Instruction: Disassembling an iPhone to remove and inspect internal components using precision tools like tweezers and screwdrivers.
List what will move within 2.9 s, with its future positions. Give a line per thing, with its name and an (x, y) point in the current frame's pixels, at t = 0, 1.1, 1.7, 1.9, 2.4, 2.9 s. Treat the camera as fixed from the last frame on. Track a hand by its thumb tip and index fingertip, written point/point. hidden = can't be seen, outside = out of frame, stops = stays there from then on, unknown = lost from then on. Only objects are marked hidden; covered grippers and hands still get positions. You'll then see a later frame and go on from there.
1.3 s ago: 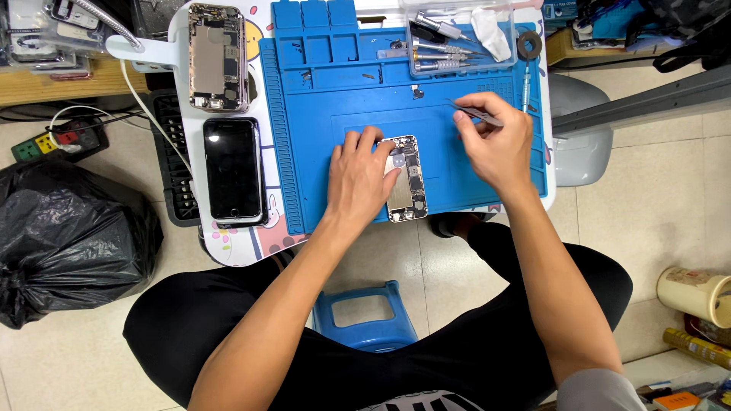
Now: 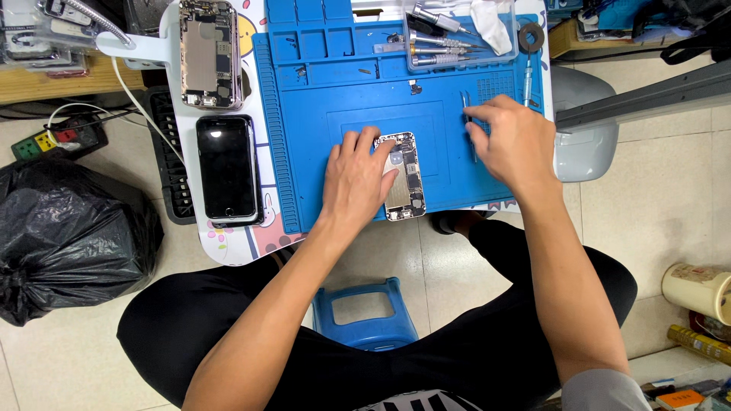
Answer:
slim silver-blue precision screwdriver: (528, 83) (529, 83) (528, 83) (528, 82) (540, 85) (481, 103)
left hand: (393, 173)/(389, 147) (400, 174)/(398, 143) (406, 209)/(393, 154) (405, 225)/(396, 161) (401, 231)/(397, 157) (404, 223)/(399, 155)
right hand: (473, 124)/(469, 114) (529, 96)/(537, 103) (524, 97)/(536, 92) (525, 93)/(533, 96) (543, 96)/(546, 100) (482, 103)/(477, 97)

